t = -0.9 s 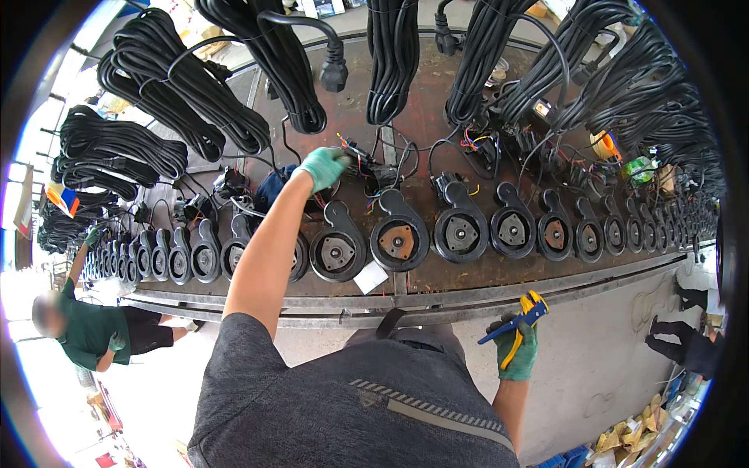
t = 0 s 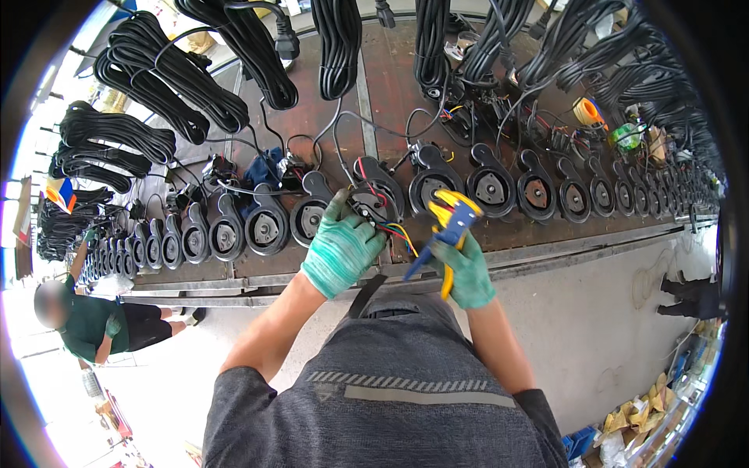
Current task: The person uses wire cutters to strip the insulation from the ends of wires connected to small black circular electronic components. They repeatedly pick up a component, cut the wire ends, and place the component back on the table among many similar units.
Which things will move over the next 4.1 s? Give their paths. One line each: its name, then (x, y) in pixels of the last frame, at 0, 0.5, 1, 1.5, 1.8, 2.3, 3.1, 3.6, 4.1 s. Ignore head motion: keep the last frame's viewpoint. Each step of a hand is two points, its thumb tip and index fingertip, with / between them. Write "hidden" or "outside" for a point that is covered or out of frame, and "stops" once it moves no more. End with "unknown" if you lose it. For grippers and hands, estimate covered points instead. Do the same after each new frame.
yellow and blue wire stripper: (452, 228) (432, 222) (424, 226) (428, 210) (420, 205) (437, 185) (427, 218) (444, 216) (513, 254)
black round component with colored wires: (370, 215) (367, 233) (382, 230) (390, 239) (389, 238) (391, 214) (390, 219) (391, 213) (327, 135)
left hand: (372, 245)/(375, 242) (374, 220)/(351, 212) (381, 215)/(380, 205) (391, 233)/(394, 221) (390, 237)/(394, 223) (390, 206)/(393, 195) (389, 208)/(392, 197) (387, 199)/(387, 191) (330, 100)/(330, 93)
right hand: (436, 247)/(438, 227) (416, 238)/(417, 218) (407, 243)/(407, 223) (406, 228)/(410, 202) (400, 233)/(406, 199) (416, 198)/(419, 184) (427, 232)/(412, 221) (441, 226)/(420, 221) (514, 260)/(503, 251)

